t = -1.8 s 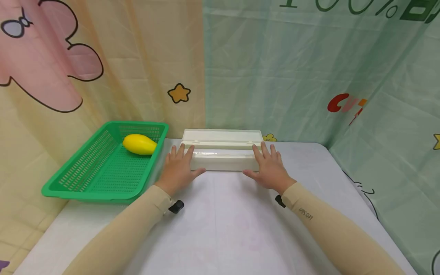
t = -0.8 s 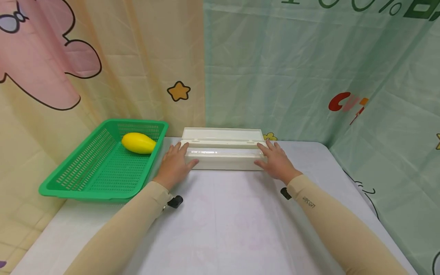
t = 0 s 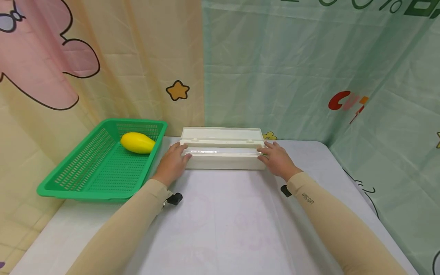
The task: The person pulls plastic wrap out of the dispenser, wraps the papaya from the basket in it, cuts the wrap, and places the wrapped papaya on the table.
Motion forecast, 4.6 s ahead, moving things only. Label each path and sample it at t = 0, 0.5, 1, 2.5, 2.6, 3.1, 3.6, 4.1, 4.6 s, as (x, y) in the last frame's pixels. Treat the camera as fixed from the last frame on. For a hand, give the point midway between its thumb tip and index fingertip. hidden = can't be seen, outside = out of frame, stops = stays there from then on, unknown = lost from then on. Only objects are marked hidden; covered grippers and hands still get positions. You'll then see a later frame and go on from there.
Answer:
left hand: (186, 150) (185, 151) (185, 150) (182, 140) (182, 140) (181, 140) (184, 143) (183, 141) (181, 139)
right hand: (257, 154) (257, 154) (256, 153) (259, 145) (260, 144) (260, 143) (261, 147) (264, 146) (266, 144)

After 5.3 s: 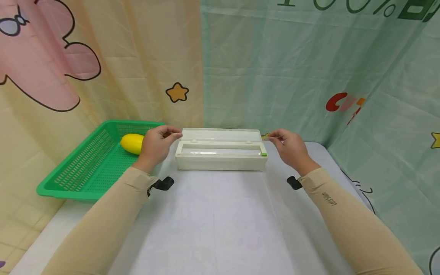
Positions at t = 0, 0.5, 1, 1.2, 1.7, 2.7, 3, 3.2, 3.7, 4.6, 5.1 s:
clear plastic wrap sheet: (224, 145) (224, 142) (224, 140) (224, 139) (224, 138) (223, 141) (223, 143) (223, 144) (223, 155) (223, 177) (222, 188)
left hand: (178, 133) (174, 127) (171, 126) (170, 126) (167, 124) (160, 130) (161, 133) (161, 137) (161, 150) (170, 189) (179, 194)
right hand: (269, 139) (273, 133) (277, 131) (279, 130) (285, 128) (292, 133) (293, 136) (293, 140) (292, 152) (285, 193) (278, 207)

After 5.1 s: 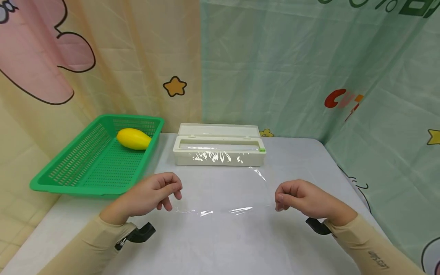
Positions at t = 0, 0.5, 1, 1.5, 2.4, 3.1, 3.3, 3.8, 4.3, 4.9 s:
clear plastic wrap sheet: (221, 184) (221, 190) (221, 190) (220, 193) stops
left hand: (177, 190) (184, 204) (185, 215) (183, 223) (181, 233) (179, 225) stops
right hand: (277, 204) (262, 206) (261, 211) (262, 220) (261, 225) stops

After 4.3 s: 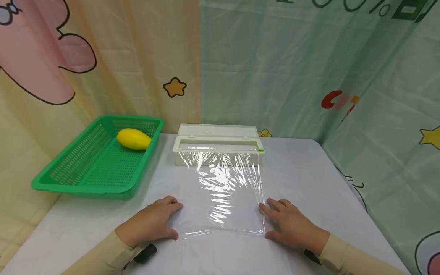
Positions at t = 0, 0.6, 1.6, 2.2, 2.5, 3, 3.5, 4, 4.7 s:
left hand: (178, 224) (178, 223) (172, 195) (146, 144) (136, 130) (128, 128) (126, 135) (126, 137) (125, 141)

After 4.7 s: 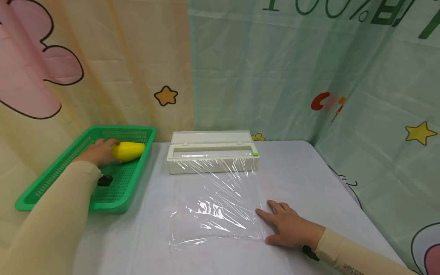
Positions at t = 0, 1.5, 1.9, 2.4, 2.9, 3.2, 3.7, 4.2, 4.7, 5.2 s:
yellow papaya: (128, 151) (127, 153) (125, 149) (125, 140) (138, 147) (162, 164) (196, 185) (214, 195) stops
left hand: (116, 152) (118, 153) (115, 150) (117, 140) (131, 149) (156, 165) (190, 187) (208, 195) stops

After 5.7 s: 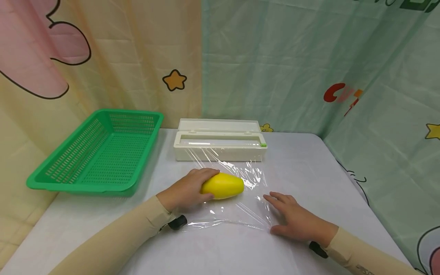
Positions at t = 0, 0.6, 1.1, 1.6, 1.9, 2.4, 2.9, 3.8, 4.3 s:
left hand: (215, 184) (215, 184) (215, 189) (212, 188) (211, 187) (209, 186) (180, 222) (173, 226) (173, 217)
right hand: (266, 214) (266, 215) (266, 224) (267, 228) (267, 232) (268, 231) (267, 229) (268, 224) (267, 212)

